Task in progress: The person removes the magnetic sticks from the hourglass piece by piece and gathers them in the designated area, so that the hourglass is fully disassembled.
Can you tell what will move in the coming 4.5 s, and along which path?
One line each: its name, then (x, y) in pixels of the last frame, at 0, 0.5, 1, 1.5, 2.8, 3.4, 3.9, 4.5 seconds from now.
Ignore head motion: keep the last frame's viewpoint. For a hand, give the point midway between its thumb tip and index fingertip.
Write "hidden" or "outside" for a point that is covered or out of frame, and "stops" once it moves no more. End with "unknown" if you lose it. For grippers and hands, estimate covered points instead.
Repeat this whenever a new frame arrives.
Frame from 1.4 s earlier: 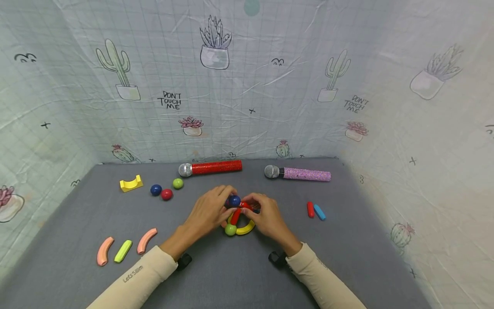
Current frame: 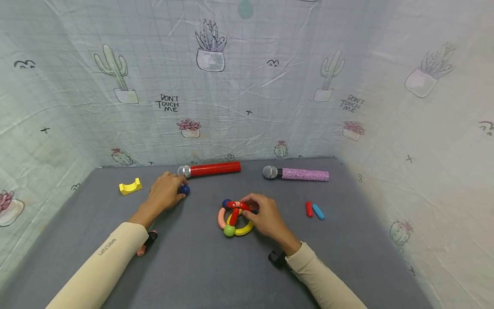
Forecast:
red magnetic stick: (246, 207) (246, 207) (245, 207) (245, 206) (299, 205) stops
red magnetic stick: (234, 217) (234, 217) (234, 217) (234, 217) (234, 217) (234, 217) (235, 219) (265, 206)
left hand: (184, 190) (196, 192) (220, 221) (228, 230) stops
right hand: (240, 209) (242, 209) (243, 210) (242, 210) (299, 206) (237, 217) (235, 216) (265, 202)

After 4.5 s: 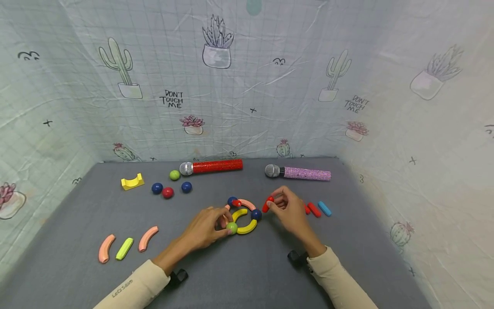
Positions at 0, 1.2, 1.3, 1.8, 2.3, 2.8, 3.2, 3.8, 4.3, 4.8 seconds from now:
red magnetic stick: (268, 204) (301, 208) stops
red magnetic stick: (237, 203) (237, 203) (238, 203) (238, 201) (264, 196) (293, 200) (294, 206) stops
left hand: (230, 228) (229, 227) (229, 227) (229, 227) (229, 226) (228, 226) (228, 220) (239, 214) stops
right hand: (268, 200) (248, 205) (241, 206) (235, 203) (262, 193) (289, 200) (280, 201) (251, 217) stops

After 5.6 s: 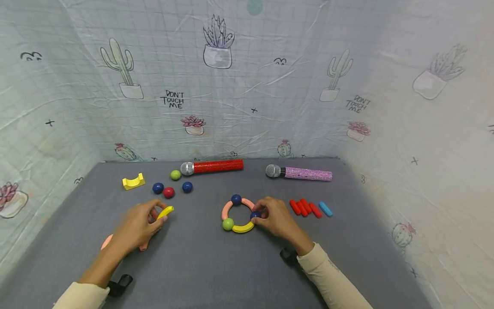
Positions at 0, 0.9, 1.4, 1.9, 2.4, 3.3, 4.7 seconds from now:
yellow curved magnetic stick: (164, 213) (135, 224) stops
yellow curved magnetic stick: (244, 228) (244, 228) (244, 228) (244, 228) (242, 229) (243, 225) (160, 234)
blue magnetic ball: (236, 199) (236, 199) (236, 199) (236, 199) (237, 201) (246, 194) (255, 197)
pink curved magnetic stick: (248, 203) (248, 203) (246, 203) (246, 203) (246, 202) (253, 199) (256, 215)
pink curved magnetic stick: (225, 209) (225, 209) (225, 209) (225, 211) (229, 206) (233, 197) (241, 194)
green magnetic ball: (228, 224) (228, 224) (228, 224) (228, 226) (229, 225) (224, 206) (228, 201)
left hand: (166, 215) (153, 214) (201, 209) (224, 221) (231, 227) (244, 228) (165, 236)
right hand: (251, 217) (248, 209) (242, 204) (237, 214) (236, 235) (250, 221) (250, 218)

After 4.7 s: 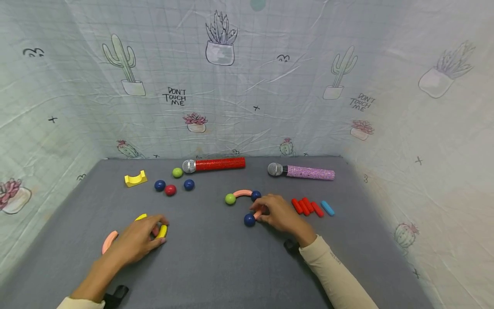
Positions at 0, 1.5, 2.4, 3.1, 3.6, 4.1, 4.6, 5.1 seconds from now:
yellow curved magnetic stick: (162, 232) (151, 236) stops
blue magnetic ball: (249, 220) (231, 220) hidden (150, 191) stops
blue magnetic ball: (256, 196) (257, 212) (251, 224) (248, 225) (246, 225) (242, 226) stops
pink curved magnetic stick: (258, 214) (245, 224) (234, 226) (232, 226) (229, 224) (233, 226) (220, 225) (182, 224)
pink curved magnetic stick: (242, 192) (248, 197) (253, 204) (254, 209) (253, 214) stops
green magnetic ball: (230, 199) (238, 194) (247, 198) (248, 199) (250, 200) stops
left hand: (166, 234) (236, 225) (166, 188) (153, 190) (198, 202) (234, 228) (224, 226) (186, 226)
right hand: (252, 216) (248, 218) (250, 226) (250, 227) (249, 226) (246, 227) (247, 224) (250, 217)

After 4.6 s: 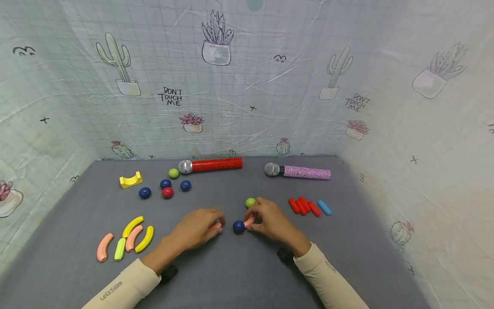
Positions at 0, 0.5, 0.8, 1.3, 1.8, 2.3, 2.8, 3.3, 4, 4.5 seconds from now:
blue magnetic ball: (239, 227) (239, 227) (236, 228) (223, 225) (220, 223) (207, 203) (196, 182) stops
pink curved magnetic stick: (217, 226) (179, 226) (167, 228) (165, 233) (164, 238) (164, 238) (164, 238) (164, 238) (164, 238) hidden
pink curved magnetic stick: (250, 220) (252, 218) (250, 220) (239, 228) (234, 228) (231, 227) (231, 228) (234, 227) (225, 227) (181, 231)
green magnetic ball: (251, 203) (250, 202) (250, 205) (250, 214) (248, 220) (248, 223) (248, 224) (248, 223) (252, 219) (250, 216)
left hand: (221, 227) (183, 227) (172, 229) (199, 224) (225, 227) (210, 206) (197, 184) (226, 216) (229, 229) (188, 233)

